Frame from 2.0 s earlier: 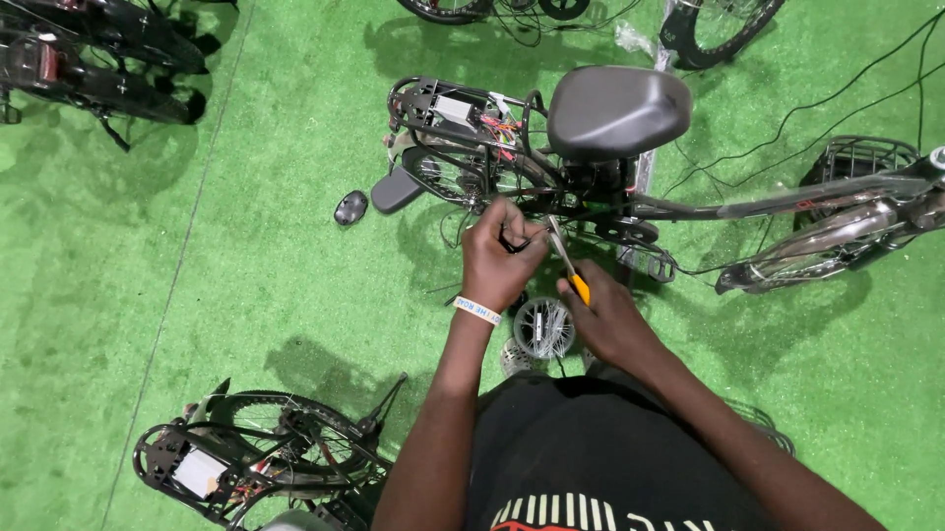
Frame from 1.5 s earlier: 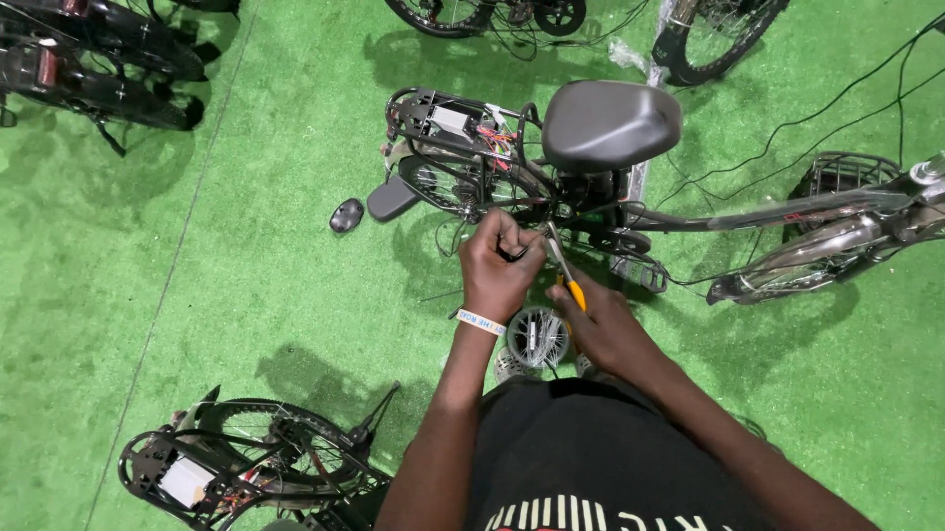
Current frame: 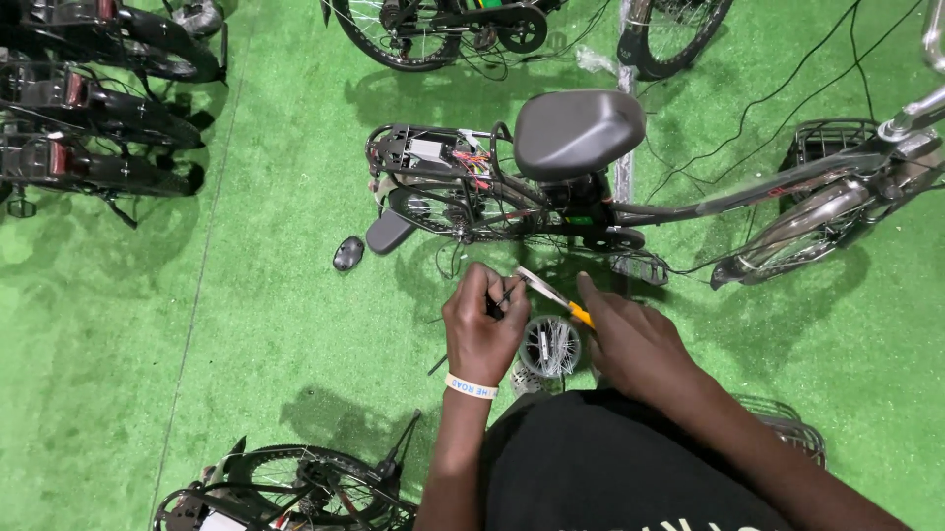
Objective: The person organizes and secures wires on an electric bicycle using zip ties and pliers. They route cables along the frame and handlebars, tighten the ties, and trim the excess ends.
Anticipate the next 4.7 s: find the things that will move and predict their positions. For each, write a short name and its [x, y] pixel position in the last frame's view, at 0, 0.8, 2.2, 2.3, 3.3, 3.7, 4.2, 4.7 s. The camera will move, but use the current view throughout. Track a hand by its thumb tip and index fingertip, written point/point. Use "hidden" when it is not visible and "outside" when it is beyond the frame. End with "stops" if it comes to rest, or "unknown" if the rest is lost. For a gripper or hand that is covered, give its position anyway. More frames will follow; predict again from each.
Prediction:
yellow-handled pliers: [558, 299] [542, 309] [506, 342] [504, 343] [481, 347] [471, 355] [474, 349] [478, 357]
long black cable housing: [564, 254] hidden [303, 443] [226, 505] [301, 447] [286, 475] [240, 502] hidden
left hand: [513, 287]/[496, 305] [509, 281]/[470, 301] [451, 320]/[449, 314] [446, 322]/[447, 320] [411, 326]/[413, 328] [403, 326]/[406, 335] [415, 334]/[416, 332] [440, 331]/[437, 333]
right hand: [598, 338]/[582, 280] [552, 348]/[530, 289] [518, 375]/[495, 335] [518, 379]/[494, 334] [505, 387]/[483, 352] [489, 392]/[477, 392] [494, 394]/[467, 328] [489, 407]/[451, 334]

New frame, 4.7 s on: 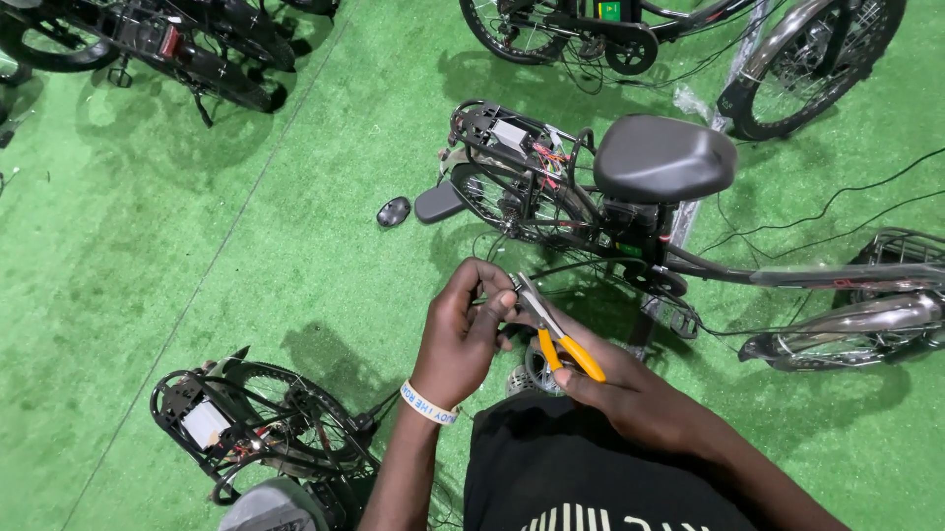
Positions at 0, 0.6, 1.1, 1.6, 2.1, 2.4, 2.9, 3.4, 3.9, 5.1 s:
yellow-handled pliers: [548, 326] [548, 324] [546, 324] [540, 321] [549, 308] [553, 312] [552, 289] [551, 262] [541, 301] [584, 336]
long black cable housing: [576, 264] hidden hidden [558, 275] [588, 263] [588, 263] [597, 232] [620, 298] stops
left hand: [514, 293]/[511, 293] [513, 292]/[515, 293] [509, 290]/[512, 293] [506, 281]/[506, 287] [526, 275]/[521, 279] [530, 281]/[524, 285] [524, 274]/[527, 267] [564, 300]/[554, 294] [567, 304]/[560, 305] [580, 338]/[578, 334]
right hand: [551, 373]/[523, 299] [559, 373]/[524, 307] [560, 368]/[527, 312] [542, 355]/[522, 347] [529, 341]/[539, 354] [529, 337]/[546, 342] [543, 312]/[553, 329] [540, 282]/[539, 301] [545, 328]/[541, 338] [614, 299]/[621, 301]

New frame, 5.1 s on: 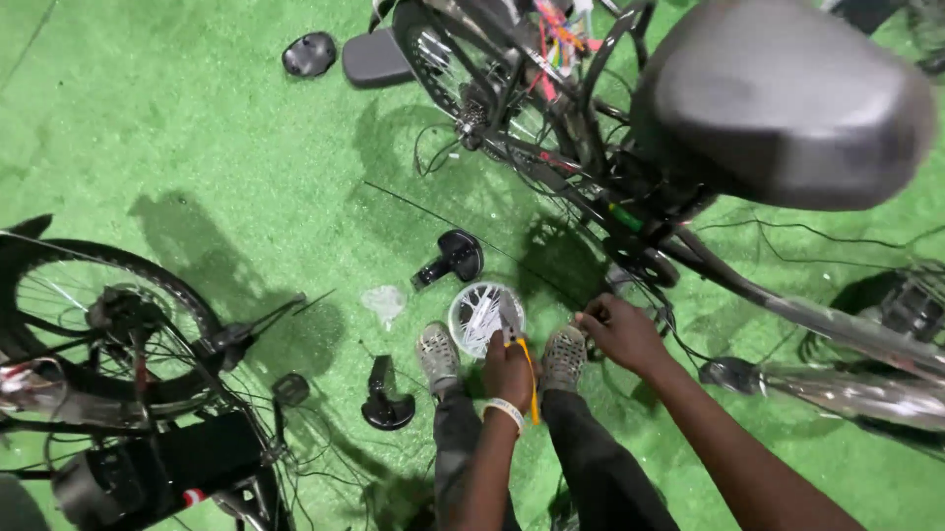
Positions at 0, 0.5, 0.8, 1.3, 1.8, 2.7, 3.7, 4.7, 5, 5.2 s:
yellow-handled pliers: [517, 347] [494, 324] [472, 317] [448, 300] stops
long black cable housing: [561, 291] [535, 275] [536, 275] [514, 276] [479, 296] [454, 289] [444, 370] [497, 344] [530, 358] [540, 363]
left hand: [512, 344]/[511, 332] [492, 335]/[491, 320] [467, 330]/[465, 308] [449, 320]/[443, 297] [472, 293]/[479, 295] [436, 297]/[441, 288] [418, 313]/[413, 299] [451, 320]/[456, 312] [467, 322]/[472, 318] [471, 329]/[479, 326]
right hand: [578, 314]/[587, 314] [534, 292]/[542, 296] [539, 290]/[548, 281] [521, 280]/[525, 283] [493, 314]/[492, 310] [479, 312]/[475, 307] [463, 418]/[447, 397] [627, 369]/[602, 361] [657, 399]/[635, 380] [652, 402]/[634, 388]

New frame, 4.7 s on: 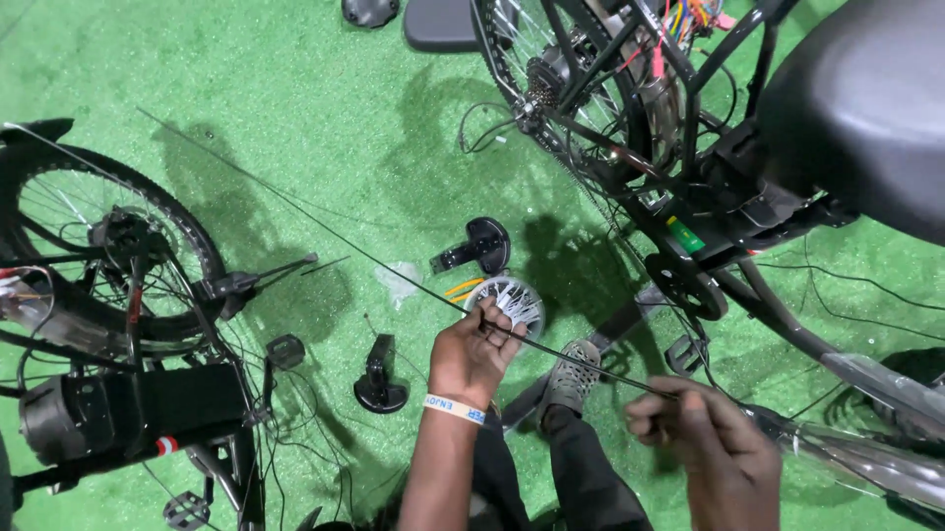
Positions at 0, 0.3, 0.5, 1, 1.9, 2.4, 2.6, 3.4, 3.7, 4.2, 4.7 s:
long black cable housing: [532, 344] [564, 365] [573, 373] [619, 389] [667, 362] [890, 394] outside [580, 421] [512, 397] [601, 377] outside
left hand: [480, 309]/[487, 301] [497, 314]/[503, 311] [500, 322]/[509, 321] [557, 345]/[566, 347] [605, 319]/[600, 313] outside outside [551, 448]/[557, 459] [303, 393]/[319, 385] [442, 343]/[471, 336] [673, 357]/[677, 353]
right hand: [688, 399]/[654, 384] [709, 438]/[682, 412] [701, 440]/[679, 420] [770, 471]/[745, 446] [848, 460]/[920, 395] [836, 413]/[830, 417] outside [633, 339]/[583, 348] [898, 354]/[879, 392] [772, 442]/[767, 425] outside

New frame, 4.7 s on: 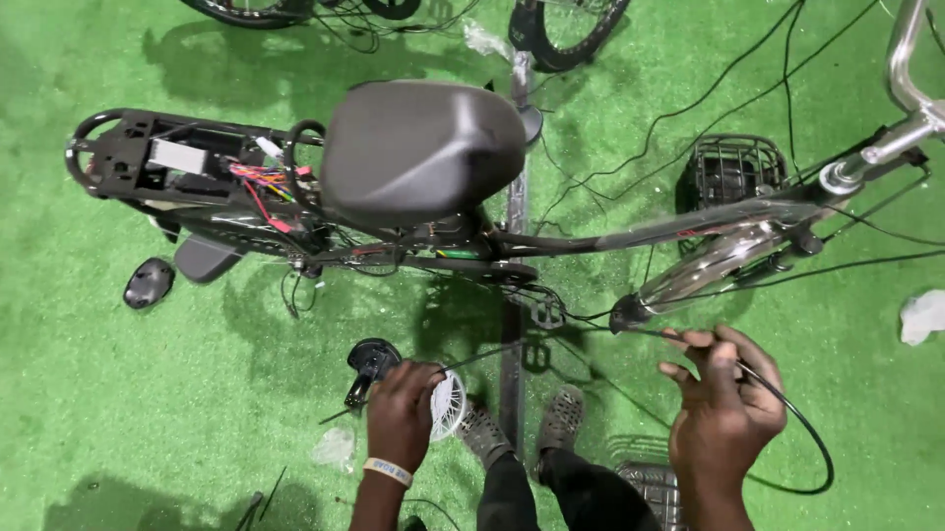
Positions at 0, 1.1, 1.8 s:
long black cable housing: [591, 329] [876, 330] [909, 297]
left hand: [431, 378]/[438, 370] [752, 329]/[758, 336] [776, 248]/[776, 243]
right hand: [723, 346]/[720, 332] outside [850, 259]/[841, 257]

